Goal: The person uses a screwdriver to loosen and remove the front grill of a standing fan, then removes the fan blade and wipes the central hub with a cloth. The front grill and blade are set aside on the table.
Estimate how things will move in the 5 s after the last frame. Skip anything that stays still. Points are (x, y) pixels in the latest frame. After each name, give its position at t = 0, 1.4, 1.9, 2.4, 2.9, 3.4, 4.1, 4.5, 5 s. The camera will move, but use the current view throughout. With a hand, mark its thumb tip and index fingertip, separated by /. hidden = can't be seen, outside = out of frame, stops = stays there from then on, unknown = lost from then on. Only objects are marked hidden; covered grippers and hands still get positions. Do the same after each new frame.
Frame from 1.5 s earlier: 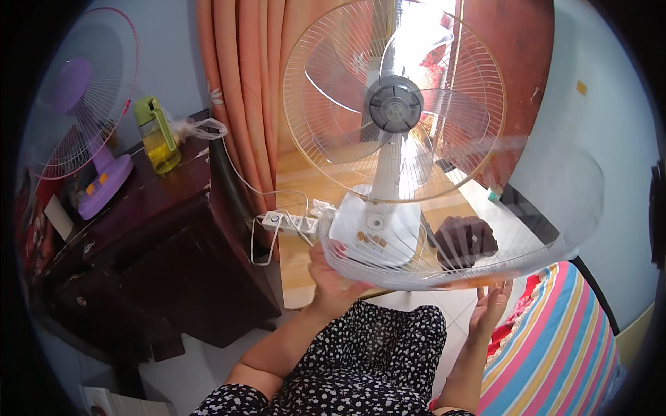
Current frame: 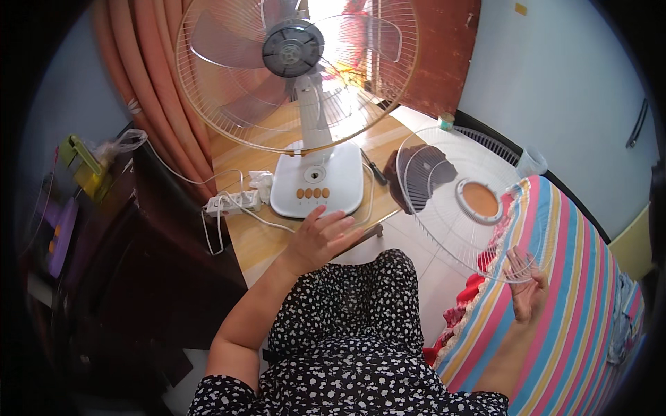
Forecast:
white wire front grill with orange centre: (470, 203) (343, 113) stops
orange plastic rim ring: (298, 47) (298, 47) (298, 47) (303, 45) (298, 46) (248, 146) (332, 160) (316, 236) (286, 263)
left hand: (345, 238)/(360, 235) (326, 236)/(329, 223) (323, 229)/(325, 221) (324, 229)/(326, 221) (319, 226)/(322, 220) (318, 224)/(318, 218) (308, 263)/(311, 256) (286, 322)/(293, 316) (273, 338)/(272, 325)
right hand: (532, 269)/(525, 247) (383, 160)/(380, 155) (405, 109)/(402, 107) (397, 106)/(397, 105) (401, 111)/(406, 106) (389, 127)/(387, 116) (451, 224)/(450, 207) (438, 279)/(434, 268) (392, 232)/(387, 229)

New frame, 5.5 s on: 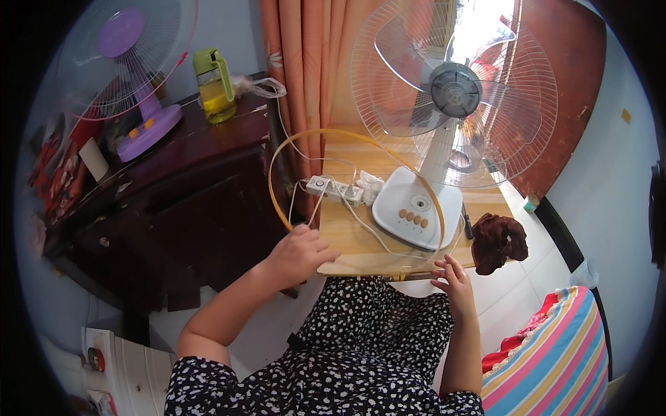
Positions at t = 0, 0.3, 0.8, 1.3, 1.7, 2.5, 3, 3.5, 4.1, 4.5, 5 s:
orange plastic rim ring: (357, 200) (346, 170) (367, 138) (387, 150) stops
translucent grey fan blade: (455, 90) (455, 90) (455, 90) (455, 90) (455, 90) (479, 101) (477, 102) (478, 103) (479, 101) (473, 98) (479, 100)
translucent blade cap nut: (457, 96) (457, 96) (457, 96) (457, 96) (457, 96) (485, 108) (485, 109) (486, 110) (487, 104) stops
left hand: (324, 259)/(333, 256) (342, 214)/(345, 208) (365, 167)/(365, 165) (360, 171)/(362, 168) (386, 182)/(388, 177) (390, 184)/(384, 171) (422, 72)/(409, 58) (445, 89)/(449, 101) (446, 89)/(451, 100) (446, 101)/(449, 103) (455, 108)/(460, 102)
right hand: (447, 265)/(446, 256) (443, 283)/(440, 274) (441, 297)/(439, 294) (441, 298)/(440, 293) (437, 293)/(435, 289) (475, 113)/(500, 108) (475, 111)/(494, 113) (477, 106)/(491, 113) (479, 105)/(491, 112) (476, 99)/(494, 110) (489, 99)/(493, 110)

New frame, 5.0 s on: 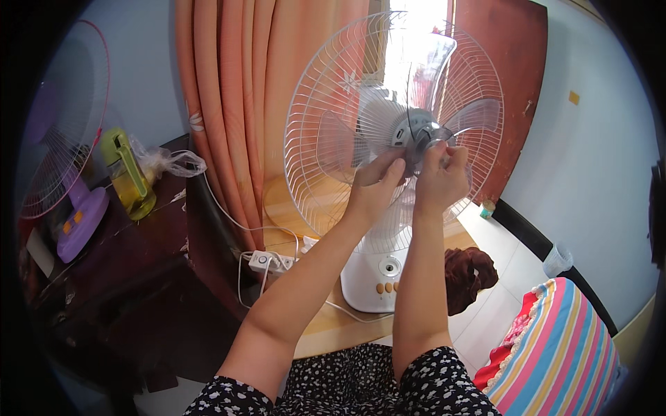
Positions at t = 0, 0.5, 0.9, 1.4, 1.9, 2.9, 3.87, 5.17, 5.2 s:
white table fan: (390, 220) (388, 221) (385, 220) (386, 220) (394, 226) (390, 226) (382, 227) (375, 228) (374, 229)
left hand: (399, 161)/(403, 150) (400, 158)/(408, 155) (397, 154)/(403, 151) (400, 153)/(406, 150) (406, 165)/(411, 154) (402, 166)/(410, 159) (405, 175)/(407, 160) stops
right hand: (440, 142)/(444, 154) (436, 142)/(442, 157) (427, 155)/(449, 155) (425, 149)/(447, 160) (442, 138)/(451, 156) (436, 142)/(443, 158) (440, 141)/(441, 153) (433, 145)/(443, 160) (431, 145)/(443, 159)

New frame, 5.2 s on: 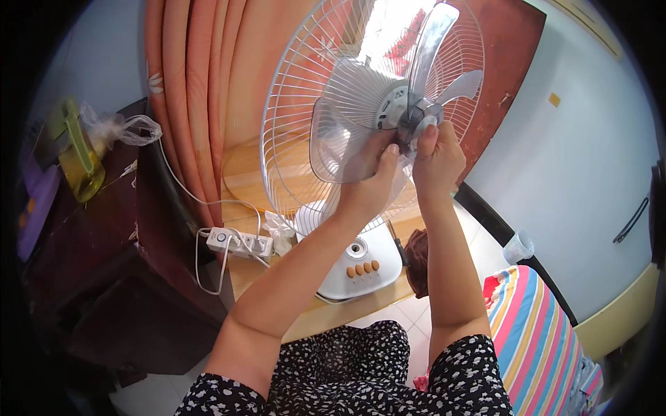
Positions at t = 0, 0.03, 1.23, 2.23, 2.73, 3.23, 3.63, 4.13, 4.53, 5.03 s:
dark brown cloth: (417, 261) (417, 261) (417, 261) (450, 238) (412, 195) (407, 199) (394, 200) (393, 189) (398, 208) (418, 189)
translucent grey fan blade: (418, 120) (417, 120) (402, 118) (402, 118) (402, 118) (420, 118) (417, 118) (410, 118) (405, 113) (405, 116)
translucent blade cap nut: (429, 124) (428, 124) (409, 128) stops
white table fan: (349, 206) (348, 207) (361, 200) stops
left hand: (393, 148)/(397, 137) (392, 148)/(396, 136) (303, 263)/(303, 258) (360, 189)/(345, 162) (367, 161)/(345, 115) (399, 130)/(394, 122) (399, 141)/(397, 130) (395, 145)/(395, 135) (391, 138)/(395, 130) (387, 136)/(393, 133)
right hand: (426, 122)/(432, 139) (424, 122)/(432, 138) (432, 284)/(445, 279) (472, 193)/(468, 179) (415, 149)/(420, 131) (418, 130)/(438, 122) (434, 117)/(435, 134) (431, 123)/(427, 135) (417, 118)/(420, 128) (401, 139)/(422, 134)

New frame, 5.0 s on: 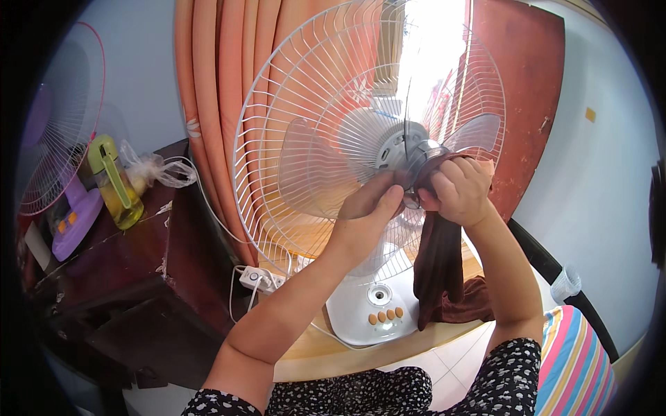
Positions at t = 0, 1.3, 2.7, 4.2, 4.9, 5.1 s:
dark brown cloth: (439, 239) (400, 270) (470, 314) (453, 323) stops
left hand: (397, 186)/(408, 182) (407, 183)/(411, 171) (388, 179)/(396, 172) (386, 192)/(394, 182) stops
right hand: (415, 187)/(437, 181) (440, 155)/(448, 166) (443, 291)/(450, 292) (416, 185)/(440, 169) (422, 193)/(444, 172) (423, 191)/(446, 171)

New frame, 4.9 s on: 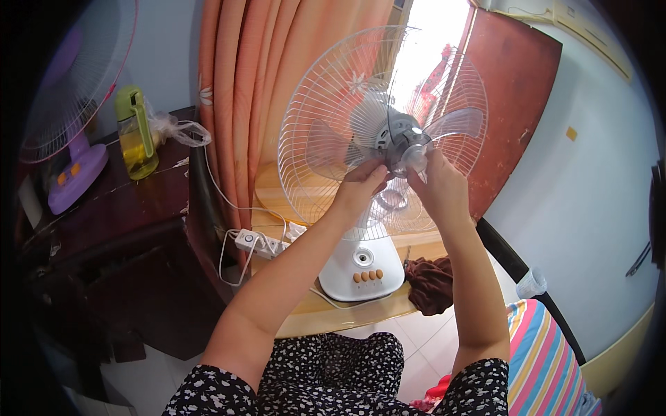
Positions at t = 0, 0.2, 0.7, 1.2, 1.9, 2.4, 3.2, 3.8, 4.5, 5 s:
right hand: (411, 171)/(429, 157) (412, 168)/(431, 156) (410, 170)/(431, 153) (413, 166)/(430, 155) (416, 168)/(431, 158) (411, 166)/(433, 157) (416, 183)/(433, 153) (411, 181)/(427, 152) (408, 179)/(429, 147) (413, 162)/(434, 151)

